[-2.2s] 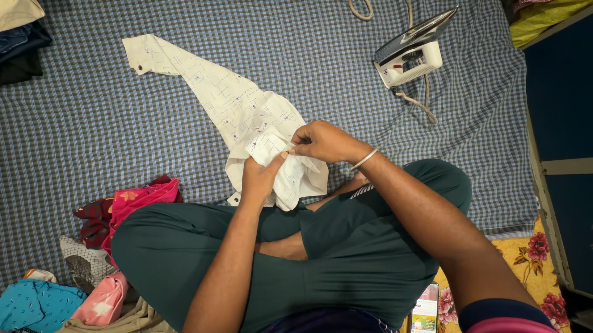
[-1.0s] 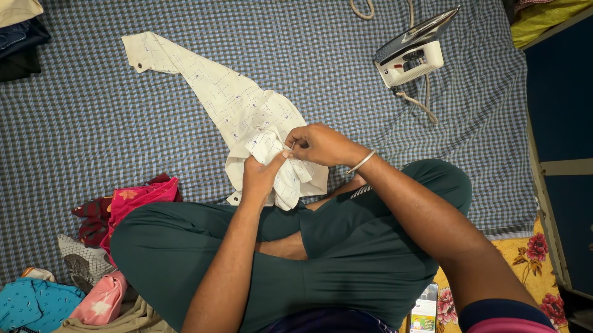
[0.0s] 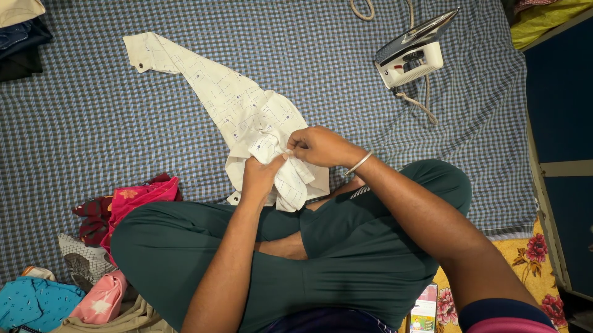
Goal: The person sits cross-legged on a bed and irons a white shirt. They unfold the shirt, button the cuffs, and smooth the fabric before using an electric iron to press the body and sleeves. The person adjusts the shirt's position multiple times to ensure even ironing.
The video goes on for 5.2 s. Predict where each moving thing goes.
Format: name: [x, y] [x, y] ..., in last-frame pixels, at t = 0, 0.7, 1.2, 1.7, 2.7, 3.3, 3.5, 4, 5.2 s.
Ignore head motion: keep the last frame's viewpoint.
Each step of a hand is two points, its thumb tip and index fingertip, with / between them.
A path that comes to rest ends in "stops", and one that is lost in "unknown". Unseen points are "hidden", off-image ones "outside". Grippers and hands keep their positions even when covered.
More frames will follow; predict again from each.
white long-sleeved shirt: [259, 128] [260, 128] [260, 127] [260, 127] [259, 125] [258, 127] [258, 126] [260, 126] [298, 150]
left hand: [285, 156]/[282, 148] [283, 154]/[281, 146] [283, 153]/[282, 148] [282, 152]/[282, 148] [278, 150]/[282, 154] [280, 151]/[283, 155] [283, 153]/[287, 158] [286, 156]/[289, 161] [262, 148]/[260, 133]
right hand: [294, 154]/[291, 148] [292, 151]/[291, 146] [297, 150]/[289, 148] [291, 154]/[290, 146] [285, 155]/[290, 147] [284, 144]/[289, 152] [287, 136]/[288, 141] [289, 135]/[292, 136] [338, 120]/[328, 120]

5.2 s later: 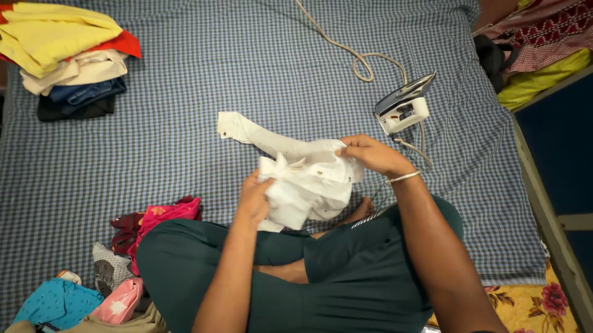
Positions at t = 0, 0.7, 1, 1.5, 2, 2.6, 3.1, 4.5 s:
white long-sleeved shirt: [306, 180] [277, 218] [261, 222] [292, 199] [265, 188] [236, 194] [177, 162] [127, 181]
left hand: [276, 180]/[275, 167] [243, 231]/[272, 210] [225, 214]/[236, 194] [265, 200]/[257, 138] [206, 169]/[199, 153] [203, 146]/[205, 145] [72, 122]/[79, 103] outside
right hand: [338, 154]/[330, 155] [314, 184]/[311, 181] [288, 211]/[269, 174] [291, 174]/[286, 162] [357, 164]/[353, 149] [336, 112]/[346, 100] [282, 181]/[274, 167] [276, 181]/[266, 176]

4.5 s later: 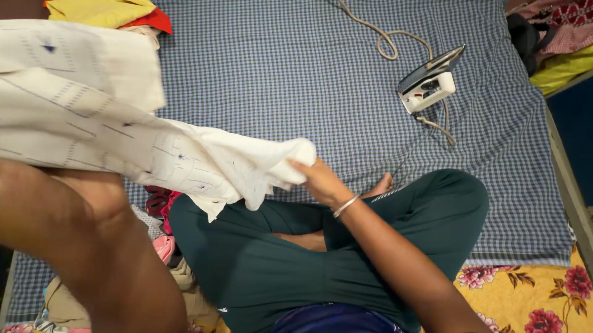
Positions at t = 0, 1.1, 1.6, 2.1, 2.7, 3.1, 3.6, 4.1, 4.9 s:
white long-sleeved shirt: [158, 143] outside [288, 35] [301, 87] [305, 103] [292, 95] [284, 91] [291, 99] [309, 112]
left hand: [4, 104]/[39, 67] outside [195, 122]/[202, 124] [236, 159]/[238, 155] [243, 145]/[238, 137] [246, 107]/[227, 97] [235, 101]/[226, 100] [250, 138]/[235, 146] [262, 171]/[250, 174]
right hand: [294, 159]/[285, 155] outside [371, 48]/[363, 54] [379, 101]/[375, 105] [370, 100]/[380, 95] [335, 63]/[342, 47] [336, 36]/[343, 41] [339, 143]/[342, 126] [384, 149]/[384, 140]

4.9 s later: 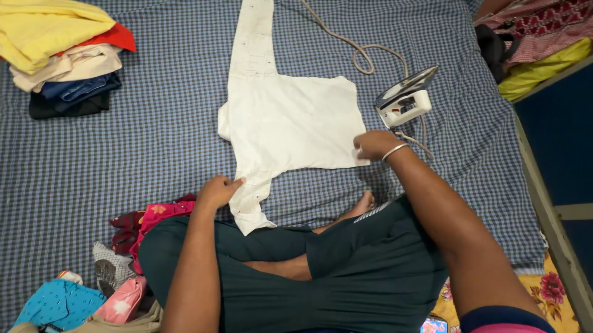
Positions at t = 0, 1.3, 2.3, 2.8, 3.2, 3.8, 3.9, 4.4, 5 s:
white long-sleeved shirt: [287, 123] [288, 116] [278, 110] [285, 116] [282, 117] [281, 118] [279, 118] stops
left hand: [242, 184]/[229, 188] [223, 139]/[208, 137] [232, 145]/[215, 140] [249, 189]/[243, 180] [256, 193]/[250, 182] [237, 181]/[228, 176] [228, 158]/[213, 152] [209, 112]/[202, 111] [283, 178]/[273, 151]
right hand: [362, 157]/[361, 148] [358, 121]/[367, 121] [314, 144]/[316, 134] [295, 211]/[293, 184] [288, 205]/[288, 207] [321, 179]/[325, 170] [326, 163]/[330, 154] [345, 141]/[361, 124] [303, 176]/[307, 146]

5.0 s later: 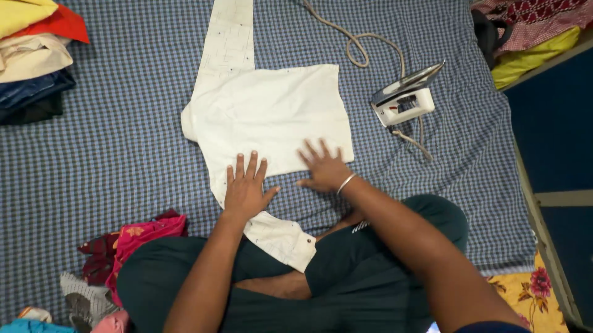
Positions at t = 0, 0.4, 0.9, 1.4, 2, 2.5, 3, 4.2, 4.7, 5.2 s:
electric iron: [404, 98] [404, 98] [409, 93] [361, 125] [346, 145] [342, 145] [341, 144] [321, 154] [316, 145] [316, 145]
left hand: [276, 189]/[264, 159] [270, 196]/[266, 171] [274, 195]/[268, 171] [274, 194]/[268, 171] [275, 197]/[268, 174] [274, 198]/[268, 175] [275, 197]/[268, 175] [250, 198]/[249, 196] [258, 193]/[241, 192] [213, 171]/[201, 179]
right hand: [299, 185]/[301, 150] [369, 165]/[383, 157] [416, 104]/[427, 107] [370, 130]/[373, 118] [342, 145]/[352, 137] [339, 145]/[345, 135] [344, 145]/[343, 134] [328, 154]/[320, 140] [323, 144]/[317, 127] [321, 145]/[313, 130]

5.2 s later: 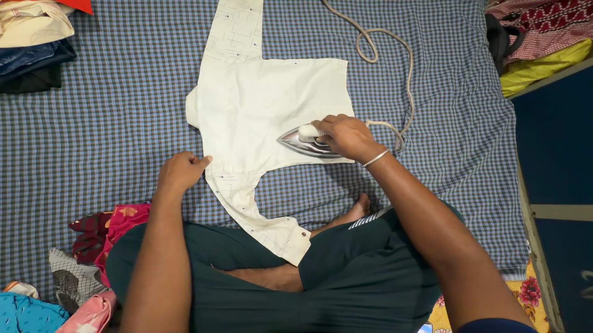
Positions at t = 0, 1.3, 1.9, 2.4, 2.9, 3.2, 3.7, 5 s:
white long-sleeved shirt: [268, 113] [262, 113] [260, 109] [260, 107] [256, 109] [256, 112] [260, 116] [264, 117]
electric iron: [315, 141] [248, 152] [240, 144] [250, 136] [265, 134] [275, 134] [297, 134] [338, 139]
right hand: [321, 140]/[314, 124] [258, 149]/[244, 133] [247, 139]/[238, 122] [257, 130]/[251, 112] [269, 128]/[269, 110] [279, 128]/[280, 111] [300, 129]/[302, 112] [340, 134]/[344, 117]

